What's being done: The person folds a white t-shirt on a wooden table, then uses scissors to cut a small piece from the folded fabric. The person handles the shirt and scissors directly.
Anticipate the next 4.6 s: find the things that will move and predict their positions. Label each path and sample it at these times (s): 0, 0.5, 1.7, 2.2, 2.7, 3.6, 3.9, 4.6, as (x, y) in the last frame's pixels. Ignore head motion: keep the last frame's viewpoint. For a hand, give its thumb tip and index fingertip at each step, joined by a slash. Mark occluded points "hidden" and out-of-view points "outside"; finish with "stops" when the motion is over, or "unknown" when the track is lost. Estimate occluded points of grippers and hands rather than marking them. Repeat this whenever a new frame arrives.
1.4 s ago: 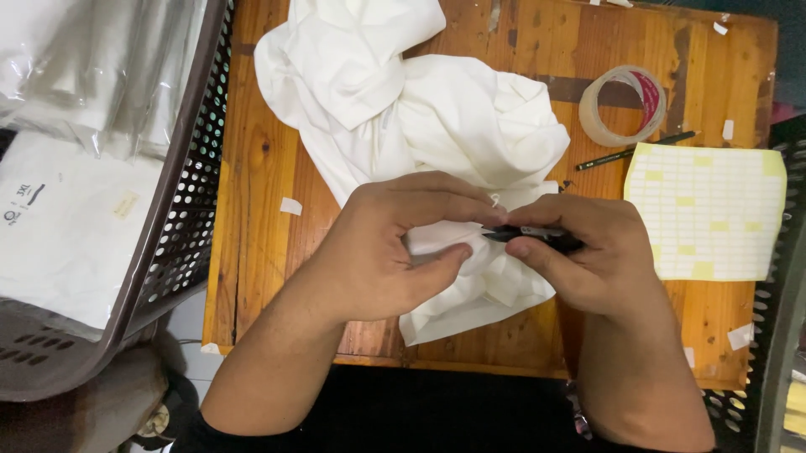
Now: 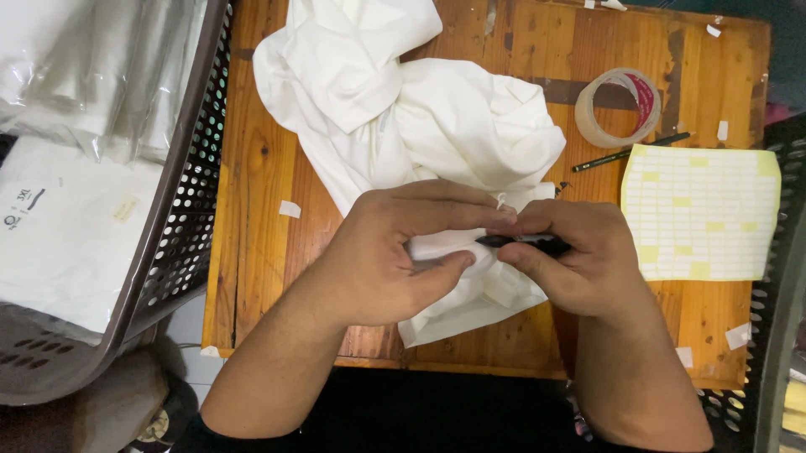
white t-shirt: (409, 161) (437, 161) (449, 166) (466, 160) (446, 166) (467, 183) (492, 178) (501, 153)
small black scissors: (526, 244) (536, 242) (556, 231) (670, 148) (656, 162) (619, 198) (705, 139) (678, 198)
left hand: (473, 251)/(508, 217) (472, 264)/(520, 255) (482, 262)/(518, 248) (493, 258)/(502, 246) (476, 252)/(484, 223) (559, 216)/(558, 201) (564, 194)/(595, 138) (572, 254)/(587, 174)
right hand: (502, 250)/(500, 228) (508, 247)/(506, 237) (511, 237)/(511, 222) (643, 120)/(628, 129) outside (538, 196)/(527, 189) (603, 130)/(584, 124) (575, 197)/(574, 191)

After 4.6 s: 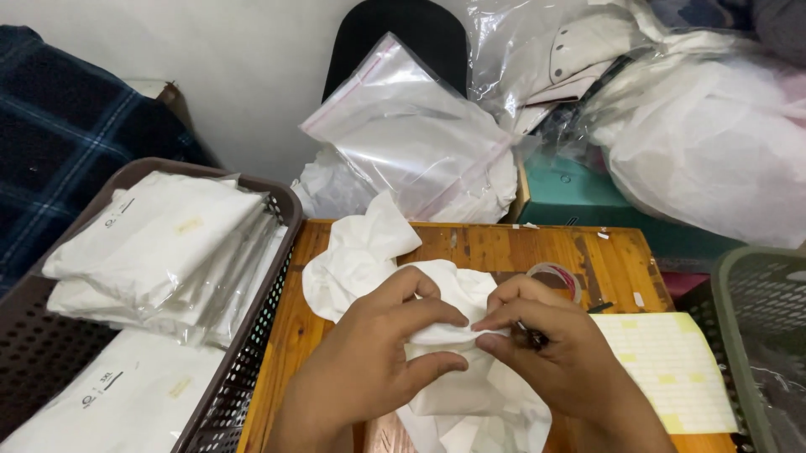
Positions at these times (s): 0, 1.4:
white t-shirt: (431, 317) (410, 314)
left hand: (464, 363)/(465, 323) (446, 350)/(449, 344)
right hand: (479, 339)/(477, 336) (484, 369)/(477, 333)

